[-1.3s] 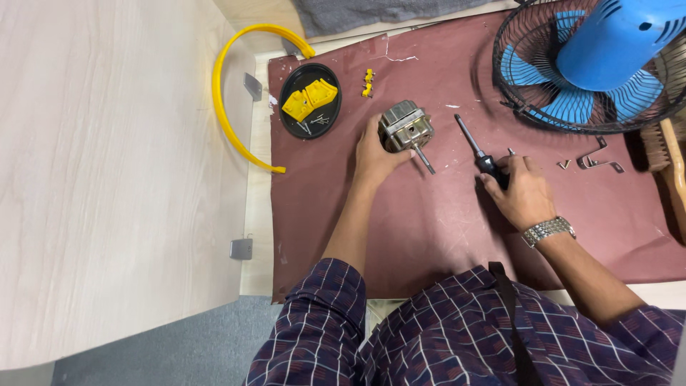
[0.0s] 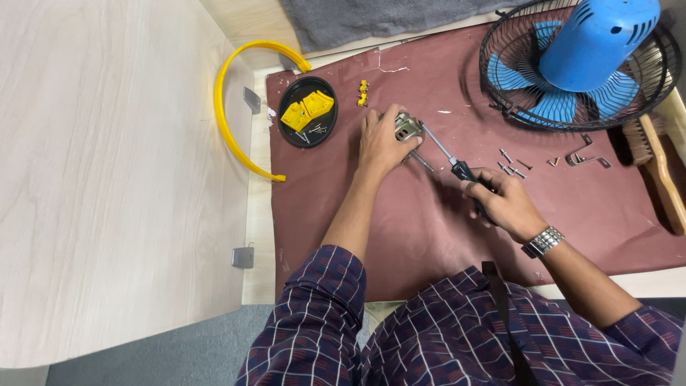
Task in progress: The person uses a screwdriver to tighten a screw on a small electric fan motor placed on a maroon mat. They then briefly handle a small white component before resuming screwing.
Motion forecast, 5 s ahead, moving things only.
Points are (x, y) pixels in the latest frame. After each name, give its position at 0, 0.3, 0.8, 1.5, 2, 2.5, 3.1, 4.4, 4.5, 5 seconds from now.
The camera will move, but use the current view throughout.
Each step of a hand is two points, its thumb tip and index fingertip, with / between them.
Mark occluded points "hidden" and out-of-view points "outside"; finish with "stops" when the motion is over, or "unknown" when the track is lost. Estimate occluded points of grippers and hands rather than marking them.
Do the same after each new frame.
right hand: (466, 185)/(462, 188) (462, 187)/(458, 193) (460, 185)/(452, 181) (480, 163)/(456, 172) (473, 168)/(453, 180) (486, 164)/(460, 173) (476, 175)/(458, 186) stops

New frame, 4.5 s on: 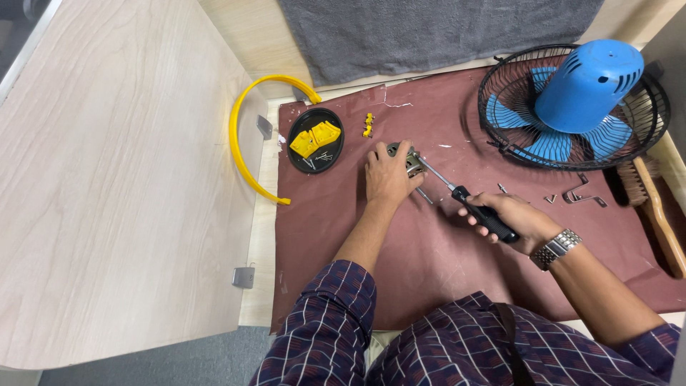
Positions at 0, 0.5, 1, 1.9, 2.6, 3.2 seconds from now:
right hand: (472, 197)/(463, 216) (473, 198)/(462, 216) (478, 198)/(462, 218) (475, 196)/(461, 210) (479, 190)/(451, 200) (471, 199)/(467, 209)

